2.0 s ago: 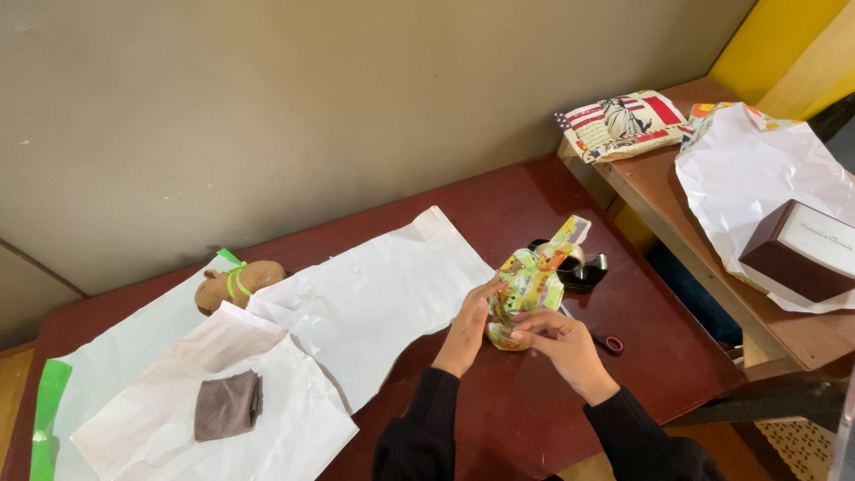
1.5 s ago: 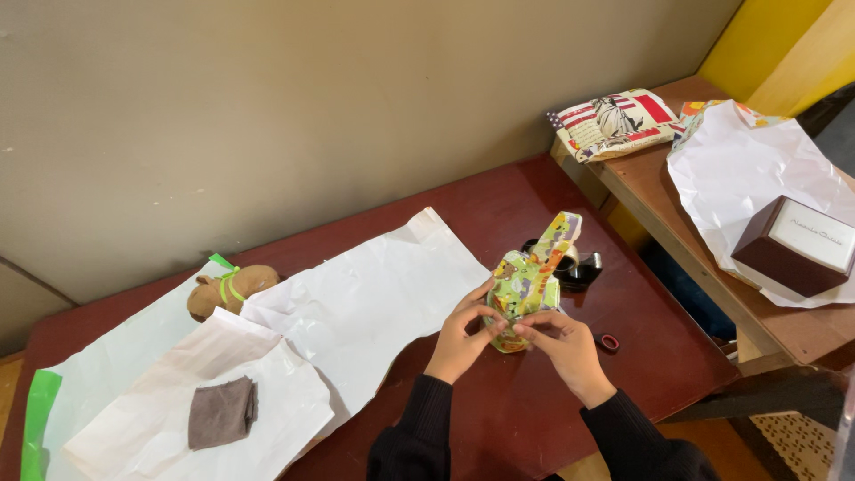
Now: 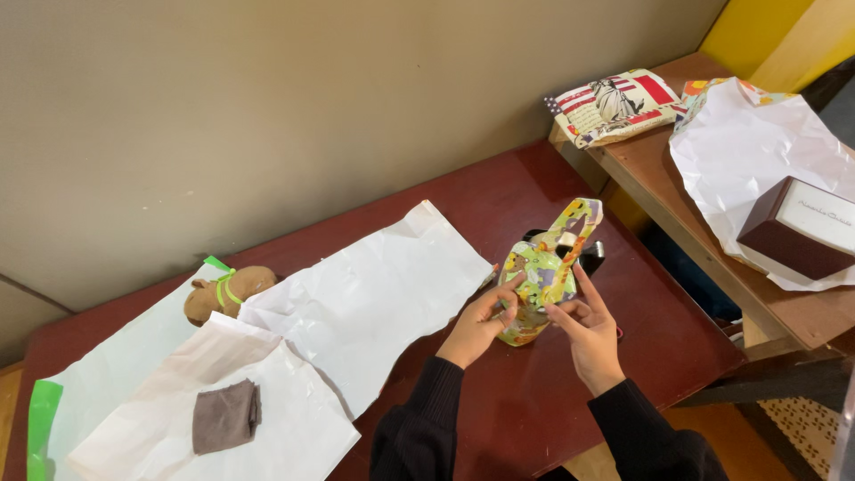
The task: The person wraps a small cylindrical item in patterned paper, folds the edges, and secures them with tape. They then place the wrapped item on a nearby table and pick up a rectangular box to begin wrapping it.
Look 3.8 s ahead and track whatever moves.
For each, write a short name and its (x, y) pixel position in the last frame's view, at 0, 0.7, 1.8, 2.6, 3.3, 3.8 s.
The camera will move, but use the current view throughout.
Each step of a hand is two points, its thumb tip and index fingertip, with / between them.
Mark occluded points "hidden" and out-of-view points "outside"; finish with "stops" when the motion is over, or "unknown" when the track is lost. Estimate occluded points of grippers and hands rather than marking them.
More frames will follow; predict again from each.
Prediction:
left hand: (518, 309)/(515, 312) (525, 313)/(519, 315) (530, 303)/(522, 303) (534, 298)/(523, 284) (530, 301)/(523, 293) (539, 306)/(529, 301)
right hand: (552, 312)/(573, 272) (548, 300)/(560, 283) (557, 298)/(547, 287) (548, 307)/(547, 282) (544, 307)/(541, 292) (544, 306)/(538, 292)

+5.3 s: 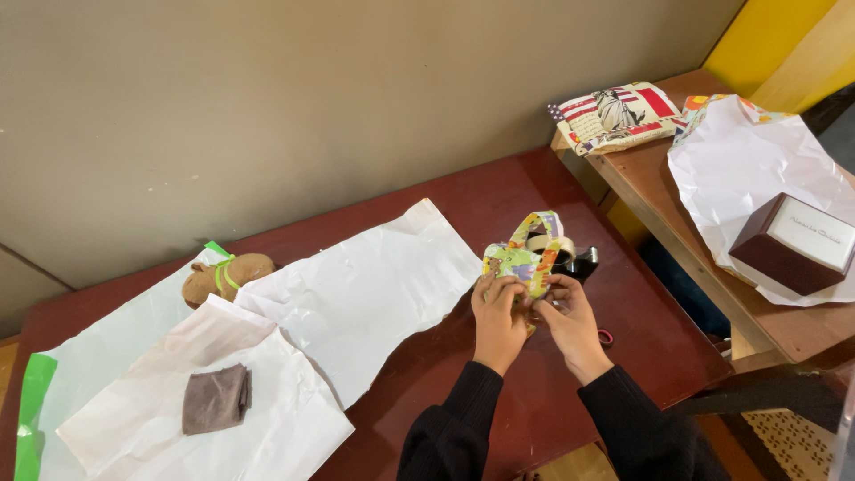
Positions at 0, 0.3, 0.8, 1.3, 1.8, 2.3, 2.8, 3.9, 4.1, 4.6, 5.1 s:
left hand: (523, 303)/(524, 297) (516, 302)/(521, 288) (537, 306)/(535, 295) (537, 309)/(536, 294) (532, 293)/(527, 285) (532, 292)/(529, 277) (536, 295)/(535, 292) (534, 305)/(534, 293) (528, 305)/(530, 289) (527, 316)/(538, 298) (580, 262)/(574, 272)
right hand: (537, 302)/(547, 280) (534, 301)/(540, 278) (552, 303)/(560, 300) (558, 306)/(562, 299) (541, 291)/(542, 277) (543, 285)/(543, 272) (550, 296)/(546, 280) (545, 305)/(550, 279) (540, 303)/(548, 279) (545, 308)/(554, 281) (542, 301)/(546, 282)

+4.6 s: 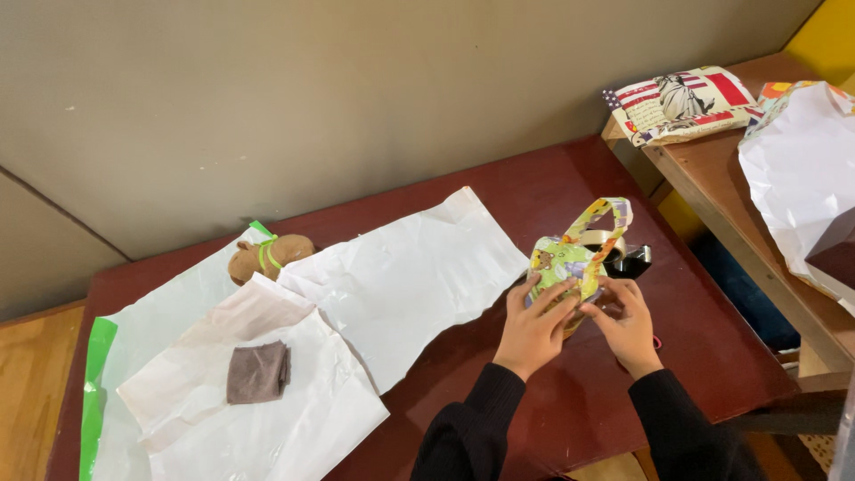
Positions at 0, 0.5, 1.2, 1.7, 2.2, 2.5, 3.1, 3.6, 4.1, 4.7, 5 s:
green animal-print wrapped cylinder with paper handle: (564, 275) (547, 271) (554, 297) (566, 297) (599, 300) (628, 352) (731, 443) outside outside outside outside
left hand: (561, 315)/(575, 297) (625, 264)/(616, 273) (612, 233)/(619, 233) (635, 208)/(607, 239) (608, 243)/(597, 218) (643, 275)/(643, 260) (833, 403)/(837, 396) outside outside outside outside
right hand: (580, 307)/(592, 279) (577, 298)/(583, 279) (558, 315)/(589, 251) (636, 244)/(617, 228) (668, 191)/(658, 211) (720, 241)/(700, 270) outside/(851, 397) outside outside outside outside

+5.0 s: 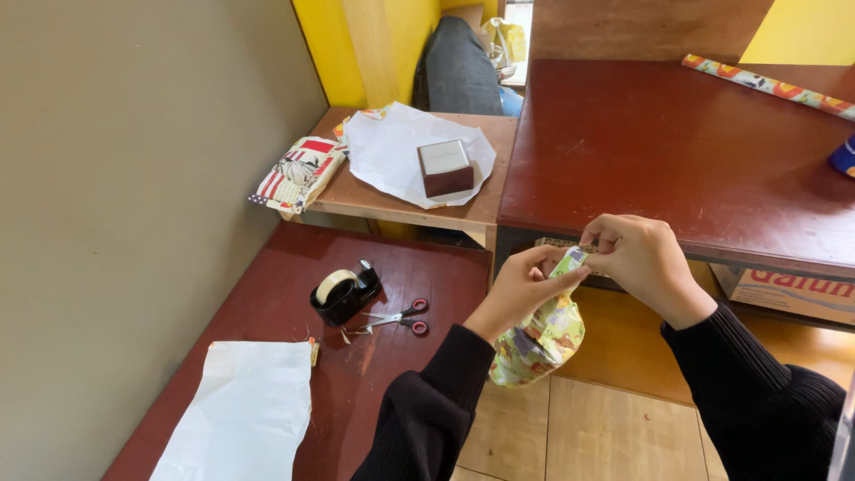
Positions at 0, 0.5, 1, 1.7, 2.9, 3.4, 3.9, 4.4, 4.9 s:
green animal-print wrapped cylinder with paper handle: (540, 339) (573, 319) (569, 329) (581, 326) (495, 332) (423, 343) (408, 380) (425, 428) (449, 446)
left hand: (585, 276)/(581, 265) (593, 257)/(597, 252) (597, 258)/(598, 243) (564, 273)/(575, 266) (454, 249)/(530, 281) (448, 291)/(456, 260) (432, 226)/(447, 216) (427, 232)/(451, 226) (465, 250)/(488, 244)
right hand: (588, 258)/(589, 242) (607, 239)/(598, 253) (603, 228)/(590, 244) (613, 242)/(601, 258) (518, 253)/(499, 264) (405, 287)/(417, 278) (365, 373)/(359, 343) (453, 320)/(453, 295) (464, 450)/(449, 354)

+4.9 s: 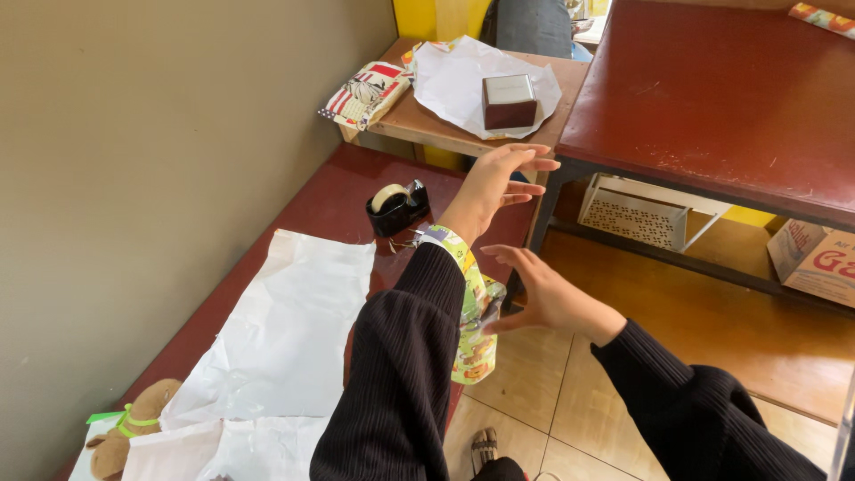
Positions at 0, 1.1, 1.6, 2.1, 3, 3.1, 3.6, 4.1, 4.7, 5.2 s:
green animal-print wrapped cylinder with paper handle: (477, 327) (474, 161) (461, 98) (462, 79) (405, 54) (405, 53) (402, 50) (402, 52) (406, 69) (406, 69)
dark brown box with silver lid: (509, 102) (509, 102) (509, 102) (509, 102) (515, 90) (513, 92) (531, 85) (531, 85) (536, 81) (536, 81)
crumpled white-backed wrapping sheet with orange patterned corner: (473, 86) (473, 86) (473, 86) (473, 86) (482, 65) (479, 64) (485, 67) (485, 69) (493, 70) (493, 70)
left hand: (523, 152)/(544, 154) (456, 165)/(464, 134) (470, 149)/(423, 109) (481, 133)/(437, 105) (427, 97)/(381, 98) (425, 96)/(380, 96) (422, 98)/(376, 96) (422, 97)/(370, 99) (488, 232)/(469, 212) (460, 275)/(442, 264)
right hand: (491, 331)/(489, 250) (485, 186)/(477, 125) (472, 124)/(465, 77) (483, 99)/(464, 66) (498, 129)/(504, 124) (502, 127)/(511, 128) (524, 125)/(533, 118) (503, 136)/(497, 109) (502, 123)/(491, 101) (499, 134)/(486, 121)

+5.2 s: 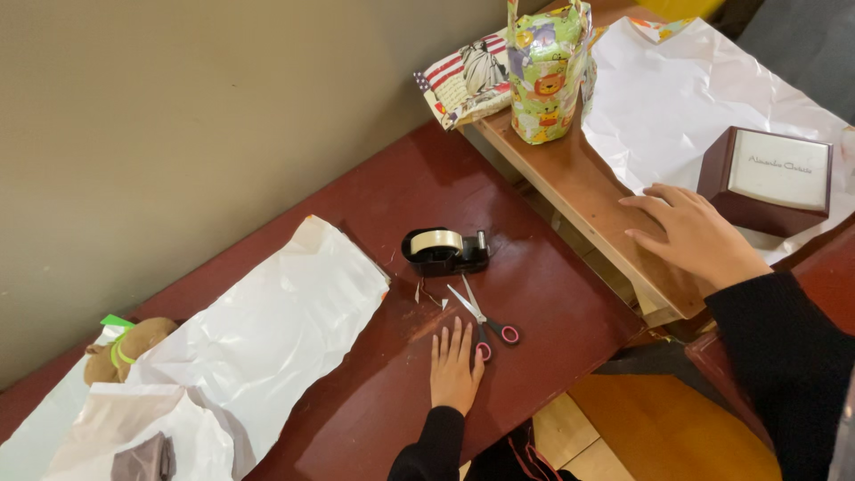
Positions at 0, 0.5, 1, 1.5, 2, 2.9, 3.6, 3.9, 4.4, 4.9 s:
left hand: (477, 353)/(467, 326) (476, 350)/(466, 323) (472, 351)/(463, 324) (470, 351)/(461, 325) (477, 358)/(457, 323) (459, 381)/(446, 341) outside/(850, 462) outside outside outside
right hand: (629, 235)/(626, 200) (601, 283)/(599, 260) (615, 282)/(618, 262) (635, 283)/(640, 267) (656, 302)/(663, 300) (612, 390)/(641, 332) outside/(834, 474) outside outside outside

